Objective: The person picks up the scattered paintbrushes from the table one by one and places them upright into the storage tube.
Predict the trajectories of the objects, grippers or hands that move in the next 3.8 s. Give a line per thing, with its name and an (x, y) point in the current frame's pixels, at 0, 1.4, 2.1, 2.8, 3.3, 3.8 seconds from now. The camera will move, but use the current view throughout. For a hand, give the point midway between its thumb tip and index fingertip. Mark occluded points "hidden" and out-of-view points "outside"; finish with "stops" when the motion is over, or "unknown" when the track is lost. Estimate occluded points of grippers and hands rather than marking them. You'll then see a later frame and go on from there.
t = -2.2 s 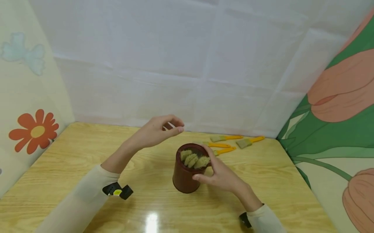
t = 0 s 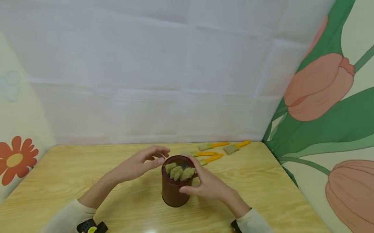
small paintbrush with orange handle: (210, 159) (210, 159) (205, 162) (209, 167) (209, 151) (199, 134)

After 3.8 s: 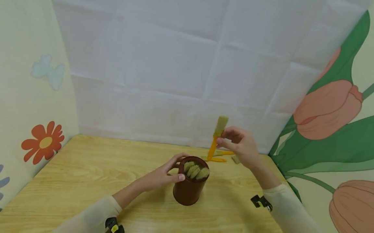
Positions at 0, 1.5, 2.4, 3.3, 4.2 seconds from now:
small paintbrush with orange handle: (216, 138) (196, 161) (185, 162) stops
right hand: (211, 141) (195, 166) (218, 153) (203, 159) (206, 160)

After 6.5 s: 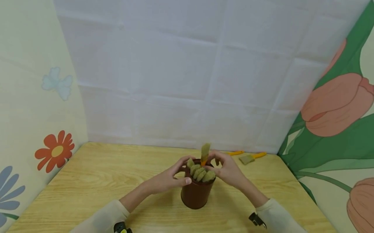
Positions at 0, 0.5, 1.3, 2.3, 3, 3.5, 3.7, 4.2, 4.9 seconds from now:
wide paintbrush with orange handle: (252, 157) (252, 157) (252, 157) (250, 158) (251, 159) (251, 165) (251, 166) (244, 154) (224, 141)
right hand: (197, 165) (196, 165) (210, 154) (241, 155) (245, 159) (245, 164) (244, 164) (236, 152) (222, 141)

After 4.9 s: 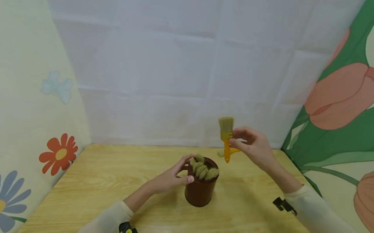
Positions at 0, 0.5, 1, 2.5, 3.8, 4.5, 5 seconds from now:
wide paintbrush with orange handle: (226, 138) (217, 139) (212, 153) (205, 159) stops
right hand: (224, 139) (215, 141) (209, 155) (211, 160) (223, 151) (224, 152) (220, 147)

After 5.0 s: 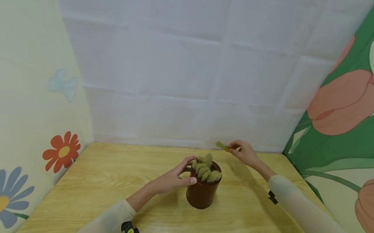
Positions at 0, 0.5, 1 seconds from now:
small paintbrush with orange handle: (228, 150) (231, 142) (223, 153)
right hand: (222, 149) (226, 142) (219, 152)

